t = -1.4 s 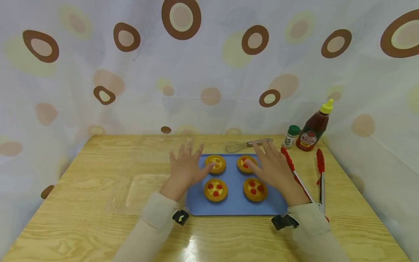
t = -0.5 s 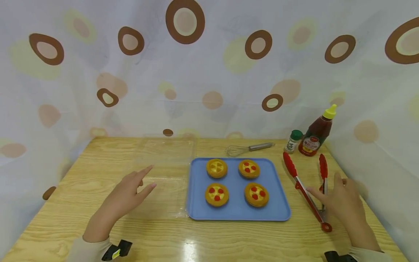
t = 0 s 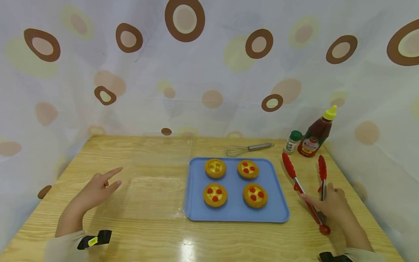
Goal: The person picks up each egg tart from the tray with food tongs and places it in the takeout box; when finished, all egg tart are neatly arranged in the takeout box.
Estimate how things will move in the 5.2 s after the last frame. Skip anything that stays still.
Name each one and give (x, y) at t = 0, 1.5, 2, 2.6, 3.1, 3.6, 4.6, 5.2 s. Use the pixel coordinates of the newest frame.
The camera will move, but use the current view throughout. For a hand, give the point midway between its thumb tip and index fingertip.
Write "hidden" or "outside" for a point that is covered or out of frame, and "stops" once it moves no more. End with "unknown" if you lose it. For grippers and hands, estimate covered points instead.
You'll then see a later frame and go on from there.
red-tipped metal food tongs: (312, 193) (312, 184) (305, 183) (279, 175) (278, 175) (279, 178) (278, 172) (230, 168)
egg tart with red topping: (248, 170) (248, 170) (248, 170) (248, 170) (248, 170) (248, 168) (244, 159) (195, 160)
right hand: (315, 188) (315, 184) (308, 180) (285, 176) (284, 176) (287, 177) (286, 173) (241, 167)

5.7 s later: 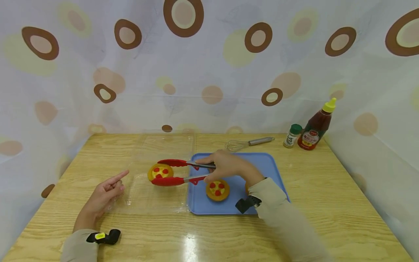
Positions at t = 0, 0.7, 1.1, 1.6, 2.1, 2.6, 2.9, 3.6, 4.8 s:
red-tipped metal food tongs: (194, 172) (177, 174) (171, 175) (169, 179) (169, 179) (179, 174) (198, 170) (237, 166) (243, 168)
egg tart with red topping: (160, 173) (148, 176) (143, 176) stops
right hand: (204, 170) (186, 173) (179, 174) (179, 176) (182, 176) (193, 172) (210, 168) (246, 165) (250, 167)

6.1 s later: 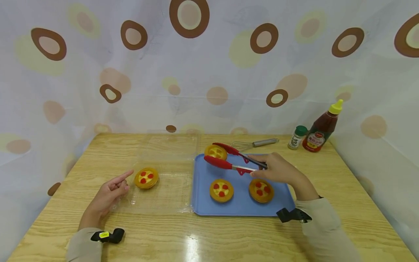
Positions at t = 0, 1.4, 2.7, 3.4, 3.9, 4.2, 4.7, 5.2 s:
red-tipped metal food tongs: (245, 163) (198, 176) (198, 177) (201, 178) (222, 180) (238, 187) (270, 191) (292, 197)
egg tart with yellow-green topping: (215, 154) (172, 175) (174, 178) stops
right hand: (251, 165) (207, 175) (204, 175) (214, 175) (235, 179) (250, 185) (280, 189) (300, 196)

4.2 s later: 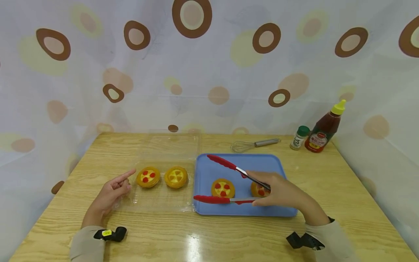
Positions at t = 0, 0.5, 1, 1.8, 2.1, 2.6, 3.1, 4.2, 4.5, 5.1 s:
red-tipped metal food tongs: (240, 187) (271, 191) (293, 197) (295, 198) (292, 191) (272, 175) (223, 172) (179, 184) (176, 186) (174, 187)
egg tart with red topping: (260, 191) (260, 191) (260, 191) (261, 190) (258, 183) (236, 169) (191, 171) (150, 190) (148, 191) (149, 194)
right hand: (252, 184) (282, 190) (302, 196) (303, 197) (301, 190) (281, 175) (234, 171) (190, 183) (187, 184) (185, 185)

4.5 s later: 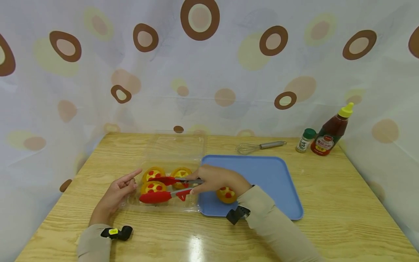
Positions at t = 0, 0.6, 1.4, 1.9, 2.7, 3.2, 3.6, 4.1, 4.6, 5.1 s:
red-tipped metal food tongs: (182, 186) (180, 188) (187, 186) (207, 181) (255, 188) (263, 197) (263, 197) (265, 190) (246, 181) (218, 183)
egg tart with red topping: (227, 194) (227, 194) (227, 194) (227, 194) (227, 194) (227, 194) (229, 192) (230, 183) (208, 177) (183, 188)
right hand: (193, 185) (191, 185) (199, 184) (221, 180) (266, 188) (274, 195) (273, 197) (275, 190) (258, 181) (230, 182)

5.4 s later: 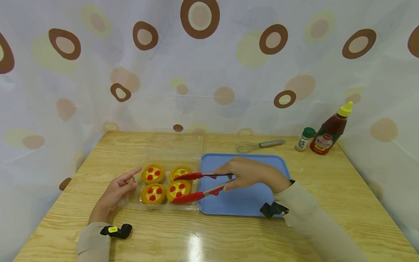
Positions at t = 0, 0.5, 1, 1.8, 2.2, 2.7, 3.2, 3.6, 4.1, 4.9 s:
red-tipped metal food tongs: (211, 183) (208, 183) (209, 182) (219, 183) (226, 188) (247, 184) (280, 175) (306, 179) (318, 184) (319, 182)
right hand: (222, 180) (218, 179) (220, 178) (232, 181) (239, 185) (259, 184) (287, 179) (310, 179) (320, 179) (320, 181)

